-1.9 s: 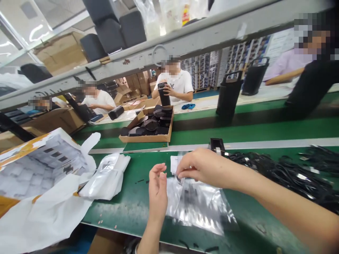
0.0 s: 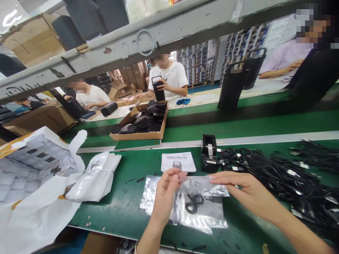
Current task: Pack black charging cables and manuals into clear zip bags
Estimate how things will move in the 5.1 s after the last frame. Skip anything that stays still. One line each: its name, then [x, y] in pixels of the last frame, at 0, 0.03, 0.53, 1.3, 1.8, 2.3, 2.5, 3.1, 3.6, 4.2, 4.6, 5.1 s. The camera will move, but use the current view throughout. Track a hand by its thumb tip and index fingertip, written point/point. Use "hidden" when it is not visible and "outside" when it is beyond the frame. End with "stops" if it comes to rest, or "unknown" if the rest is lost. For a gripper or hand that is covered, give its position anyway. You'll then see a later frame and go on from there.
clear plastic bag: [202, 200] [203, 200] [199, 197] [193, 194] [186, 199] outside hidden hidden hidden hidden hidden hidden
white product manual: [206, 205] [206, 205] [202, 195] [195, 192] [189, 193] outside hidden hidden hidden hidden hidden hidden
coiled black charging cable: [194, 202] [194, 203] [192, 205] [190, 204] [184, 213] hidden hidden hidden hidden hidden hidden hidden
white product manual: [178, 162] [178, 162] [178, 162] [178, 162] [178, 162] [175, 163] [176, 161] [242, 204] [240, 211] [230, 227] [220, 219] [211, 210]
left hand: [179, 175]/[181, 171] [177, 174]/[180, 169] [189, 180]/[188, 185] [186, 181]/[187, 188] [175, 187]/[174, 191] [111, 253]/[112, 241] [126, 216]/[134, 219] [200, 193]/[197, 194] [194, 201]/[196, 207] [194, 206]/[196, 202] [193, 208]/[198, 211] [192, 205]/[196, 211]
right hand: [220, 183]/[209, 185] [220, 183]/[210, 186] [210, 155]/[212, 162] [203, 184]/[207, 201] [199, 198]/[216, 217] [187, 172]/[181, 168] [183, 166]/[183, 172] [254, 198]/[258, 208] [253, 208]/[259, 219] [242, 223]/[258, 243] [235, 214]/[234, 222] [228, 207]/[230, 212]

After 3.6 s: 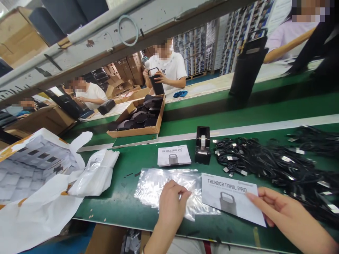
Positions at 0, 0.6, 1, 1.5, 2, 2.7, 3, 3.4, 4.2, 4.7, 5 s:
clear plastic bag: [169, 190] [168, 192] [167, 192] [169, 191] [170, 192] [174, 191] [174, 192] [180, 196] [173, 189] [176, 189] [180, 191]
white product manual: [231, 198] [222, 214] [212, 206] [205, 198] [174, 187] [172, 188] [172, 188] [177, 196] [172, 182] [175, 186] [178, 187]
coiled black charging cable: hidden hidden hidden hidden hidden [203, 196] [197, 195] [172, 187] [166, 191] [169, 192] [170, 193]
left hand: [188, 191]/[190, 197] [187, 196]/[190, 192] [187, 198]/[192, 200] [186, 195]/[190, 200] [185, 192]/[188, 198] [185, 190]/[187, 196] [186, 192]/[189, 198] [165, 174]/[168, 179] [156, 169]/[166, 169] [148, 165]/[159, 160] [171, 172]/[172, 173]
right hand: [243, 195]/[250, 205] [233, 209]/[248, 227] [226, 201]/[226, 208] [220, 195]/[222, 200] [201, 175]/[198, 175] [208, 196]/[210, 206] [201, 188]/[200, 200] [171, 180]/[173, 186] [181, 175]/[179, 168] [192, 169]/[181, 171] [193, 172]/[182, 168]

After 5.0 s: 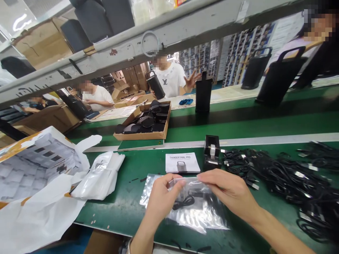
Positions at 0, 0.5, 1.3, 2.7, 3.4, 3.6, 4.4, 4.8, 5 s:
clear plastic bag: [193, 201] [190, 199] [186, 190] hidden hidden hidden hidden hidden hidden
white product manual: [192, 196] [190, 195] [187, 188] hidden hidden hidden hidden hidden hidden
clear plastic bag: hidden hidden hidden [179, 201] [179, 201] [179, 201] [183, 202] stops
white product manual: [182, 163] [182, 163] [182, 163] [179, 162] [219, 210] [228, 212] [259, 219] [258, 221] [247, 211]
left hand: [184, 180]/[184, 181] [180, 180]/[181, 183] [180, 176]/[180, 187] [117, 236]/[121, 231] [201, 205]/[205, 207] [202, 199]/[202, 200] [185, 199]/[188, 203] [203, 201]/[204, 205] [199, 198]/[203, 206]
right hand: [208, 182]/[196, 177] [200, 178]/[201, 180] [215, 171]/[216, 178] [189, 169]/[186, 167] [227, 207]/[220, 207] unknown

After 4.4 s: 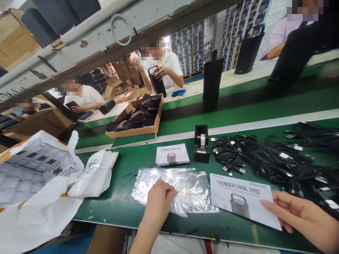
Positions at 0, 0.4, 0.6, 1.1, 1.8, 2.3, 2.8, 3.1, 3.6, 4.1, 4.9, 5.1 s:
clear plastic bag: [169, 192] [171, 192] [171, 192] [168, 192] [173, 191] [178, 191] [178, 189] [177, 191] [162, 201] [110, 231] [176, 195] [176, 193]
white product manual: [244, 200] [241, 202] [231, 195] [219, 208] [170, 187] [169, 185] [171, 182] [171, 182] [168, 193] [145, 210] [180, 189] [182, 192]
coiled black charging cable: hidden hidden hidden hidden hidden [212, 182] [200, 185] [196, 178] hidden hidden [178, 197] [180, 199]
left hand: [174, 189]/[176, 192] [191, 189]/[192, 193] [186, 187]/[191, 193] [189, 192]/[194, 195] [191, 193]/[195, 199] [192, 189]/[195, 193] [188, 183]/[190, 188] [186, 182]/[187, 188] [162, 167]/[164, 171] [161, 176]/[174, 172] [168, 171]/[170, 175] [171, 173]/[171, 174]
right hand: [260, 202]/[260, 208] [256, 205]/[261, 210] [246, 199]/[250, 206] [229, 210]/[235, 222] [211, 179]/[200, 176] [221, 181]/[219, 175] [203, 182]/[207, 184] [201, 178]/[205, 182] [166, 187]/[166, 191] [153, 189]/[156, 197] [195, 172]/[192, 156] [193, 163]/[195, 173]

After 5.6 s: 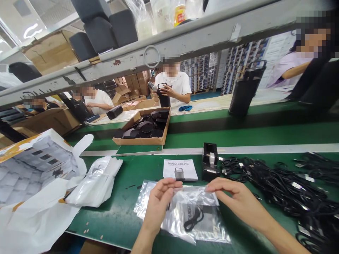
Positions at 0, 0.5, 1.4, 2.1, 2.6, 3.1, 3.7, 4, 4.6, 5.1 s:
clear plastic bag: [195, 213] [193, 212] [188, 201] hidden hidden hidden hidden hidden hidden hidden
white product manual: [196, 215] [194, 210] [189, 194] hidden hidden hidden hidden hidden hidden hidden
clear plastic bag: hidden hidden hidden [175, 215] [175, 215] [174, 210] [173, 210] [173, 209] [176, 214] [189, 218]
white product manual: [180, 169] [180, 169] [180, 169] [175, 169] [174, 168] [227, 218] [231, 227] [220, 218] [204, 227] [176, 208]
left hand: [175, 186]/[178, 182] [187, 189]/[186, 194] [186, 191]/[187, 199] unknown
right hand: [212, 188]/[205, 194] [212, 165]/[214, 171] [187, 192]/[193, 212] [187, 181]/[181, 173] [182, 177]/[182, 184] [240, 220]/[255, 237] [246, 232]/[254, 249] [236, 228]/[241, 241] [220, 235]/[226, 252] [234, 196]/[233, 192]

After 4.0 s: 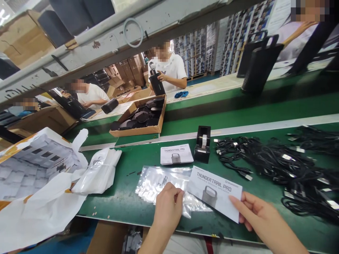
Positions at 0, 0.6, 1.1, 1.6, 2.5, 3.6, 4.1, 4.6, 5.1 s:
clear plastic bag: [169, 189] [172, 193] [184, 195] [185, 195] [162, 201] [188, 195] [188, 195] [185, 194] [182, 193]
white product manual: [214, 193] [198, 200] [175, 187] [173, 186] [160, 190] [188, 189] [188, 191] [182, 186] [179, 184]
coiled black charging cable: hidden hidden [231, 165] [212, 196] [158, 191] [181, 196] [183, 200] [178, 196] [178, 193]
left hand: [181, 191]/[185, 201] [189, 197]/[195, 202] [194, 191]/[198, 198] [191, 186]/[194, 192] [150, 174]/[158, 157] [166, 168]/[170, 168] [179, 173]/[178, 176] [171, 170]/[166, 166] [171, 169]/[166, 165]
right hand: [226, 199]/[231, 209] [211, 206]/[216, 219] [226, 172]/[226, 169] [218, 199]/[211, 197] [149, 170]/[155, 170] [198, 171]/[192, 174] [211, 161]/[205, 156] [203, 144]/[202, 147] [198, 179]/[197, 181]

